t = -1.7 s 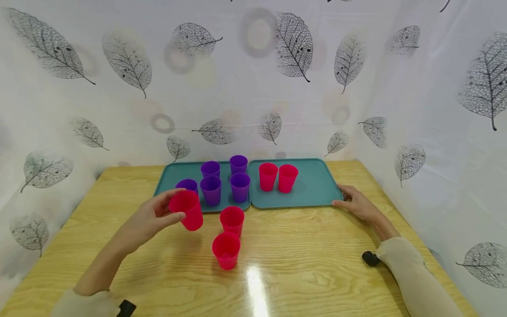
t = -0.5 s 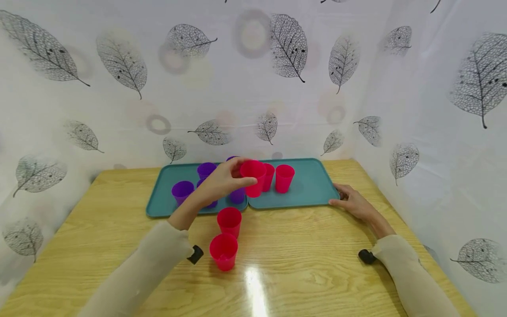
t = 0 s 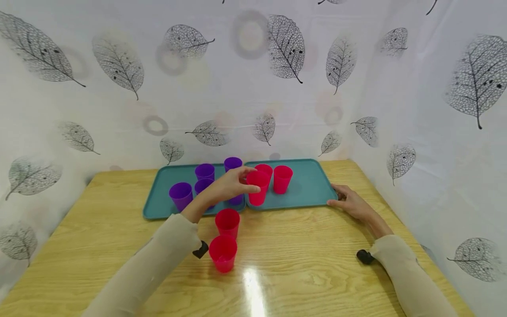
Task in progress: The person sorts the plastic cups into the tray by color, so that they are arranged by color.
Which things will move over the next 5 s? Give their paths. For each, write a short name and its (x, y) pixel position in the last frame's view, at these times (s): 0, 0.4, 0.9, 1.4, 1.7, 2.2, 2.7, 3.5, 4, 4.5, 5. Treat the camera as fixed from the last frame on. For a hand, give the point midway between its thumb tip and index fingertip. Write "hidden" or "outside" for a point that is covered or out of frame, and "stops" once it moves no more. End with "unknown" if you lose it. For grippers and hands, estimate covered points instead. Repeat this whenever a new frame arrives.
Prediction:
left hand: (259, 180) (260, 183) (260, 186) (262, 186) (259, 185) (259, 180) (257, 172) (219, 204) (213, 230) (218, 248) (223, 251)

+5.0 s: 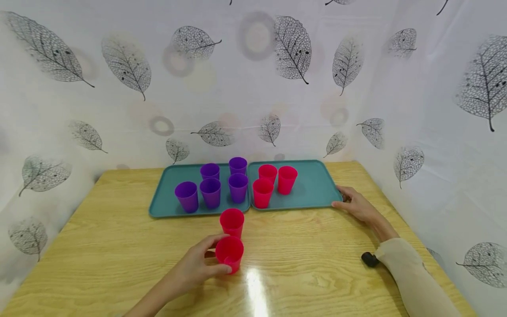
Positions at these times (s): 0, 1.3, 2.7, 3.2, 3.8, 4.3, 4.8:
red plastic cup: (230, 254) (280, 240) (311, 192) (318, 187) stops
left hand: (230, 252) (281, 237) (312, 186) (319, 179) (319, 182) (314, 187) (312, 190)

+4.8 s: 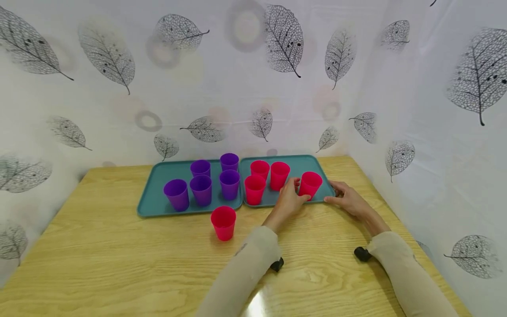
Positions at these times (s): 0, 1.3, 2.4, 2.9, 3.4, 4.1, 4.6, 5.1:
red plastic cup: (223, 223) (223, 223) (223, 223) (223, 223) (223, 223) (236, 223) (276, 205) (294, 190)
left hand: (305, 186) (289, 186) (207, 206) (215, 218) (220, 221) (237, 219) (277, 201) (295, 186)

